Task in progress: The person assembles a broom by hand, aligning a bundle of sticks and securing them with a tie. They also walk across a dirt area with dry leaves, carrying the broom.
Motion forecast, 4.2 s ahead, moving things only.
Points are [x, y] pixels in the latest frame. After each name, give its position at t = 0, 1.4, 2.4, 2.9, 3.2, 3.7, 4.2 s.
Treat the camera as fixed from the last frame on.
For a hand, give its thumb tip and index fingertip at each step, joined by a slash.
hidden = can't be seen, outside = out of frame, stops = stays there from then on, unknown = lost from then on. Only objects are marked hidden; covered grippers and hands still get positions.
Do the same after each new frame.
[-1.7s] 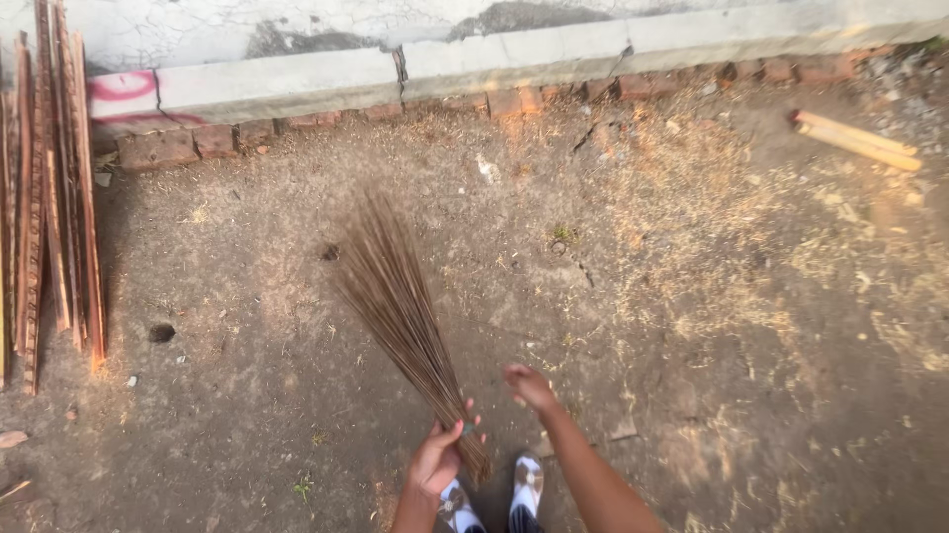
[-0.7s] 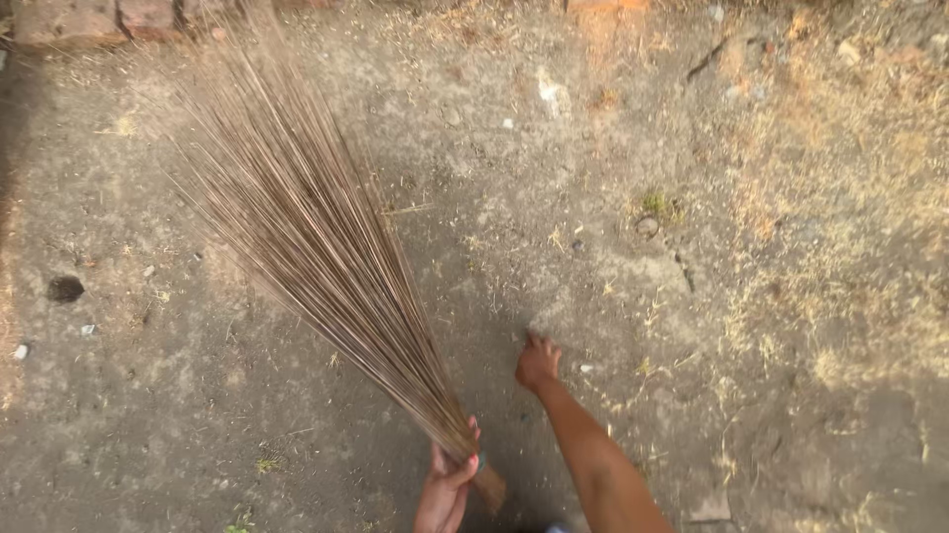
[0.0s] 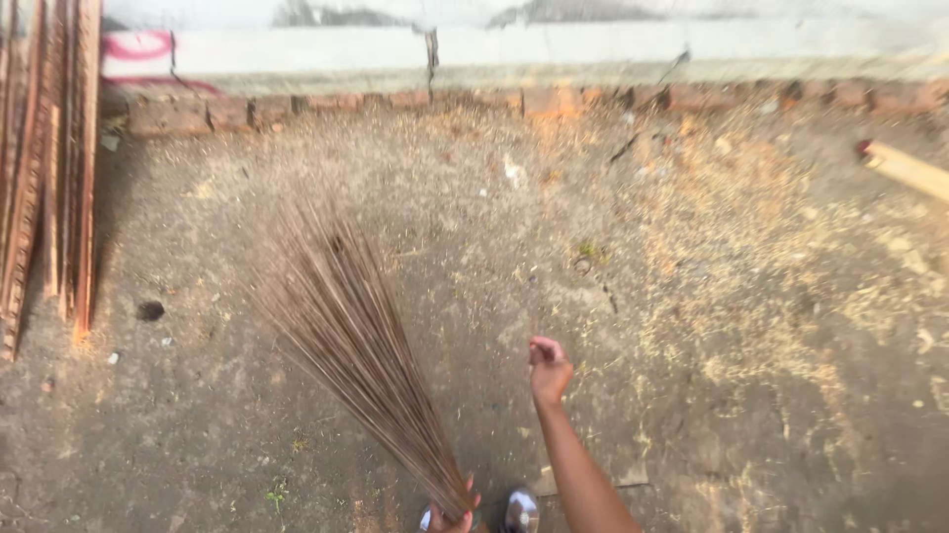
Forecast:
brown stick broom: [374, 378] [422, 465] [455, 453] [486, 487] [499, 498] outside outside
left hand: [479, 505]/[447, 456] outside outside outside outside outside outside
right hand: [533, 341]/[536, 332] outside outside outside outside outside outside

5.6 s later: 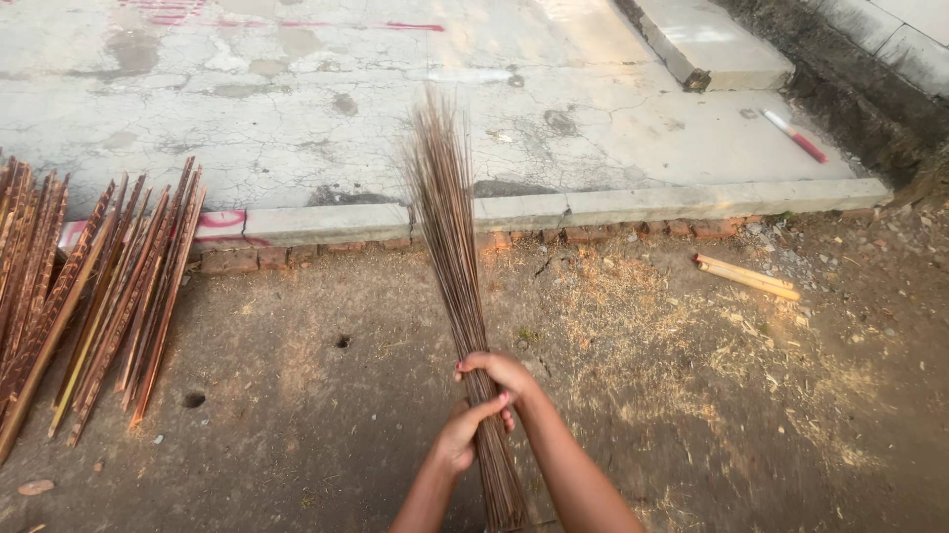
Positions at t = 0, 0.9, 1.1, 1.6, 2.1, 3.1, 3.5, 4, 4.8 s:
brown stick broom: [467, 318] [406, 389] [395, 382] [389, 387] [393, 401] [412, 399] [425, 388] [425, 378] [423, 374]
left hand: [508, 396]/[511, 398] [427, 375]/[426, 380] [427, 379]/[433, 381] [425, 377]/[425, 377] [439, 380]/[450, 377] [443, 387]/[454, 386] [453, 385]/[467, 385] [449, 375]/[478, 366] [483, 392]/[493, 369]
right hand: [461, 365]/[459, 370] [479, 398]/[470, 361] [430, 405]/[430, 382] [433, 389]/[440, 364] [421, 393]/[433, 354] [460, 383]/[464, 344] [461, 386]/[465, 335] [441, 388]/[444, 348] [437, 389]/[447, 362]

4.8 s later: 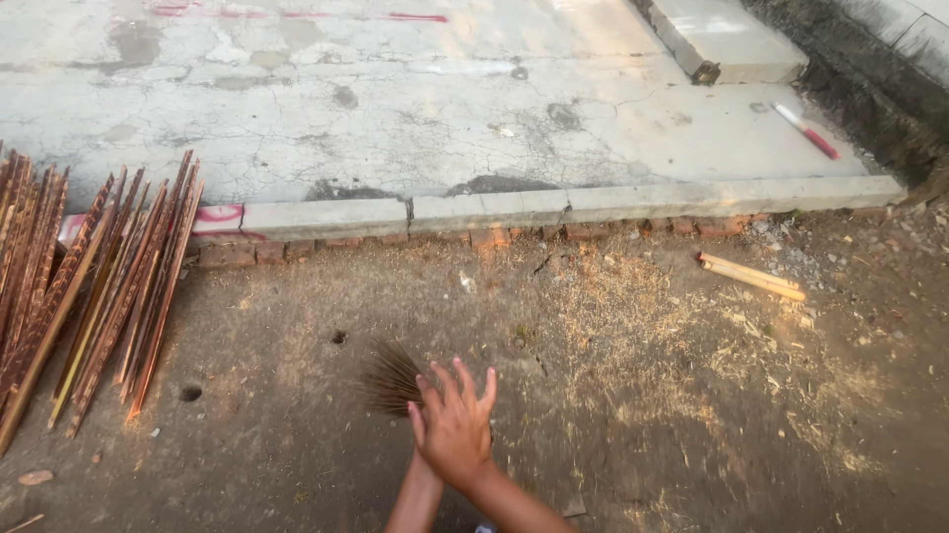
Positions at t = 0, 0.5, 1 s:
left hand: [467, 407]/[477, 383] [457, 386]/[473, 383] [451, 392]/[473, 392]
right hand: [410, 408]/[422, 380] [443, 398]/[443, 377] [443, 403]/[442, 387]

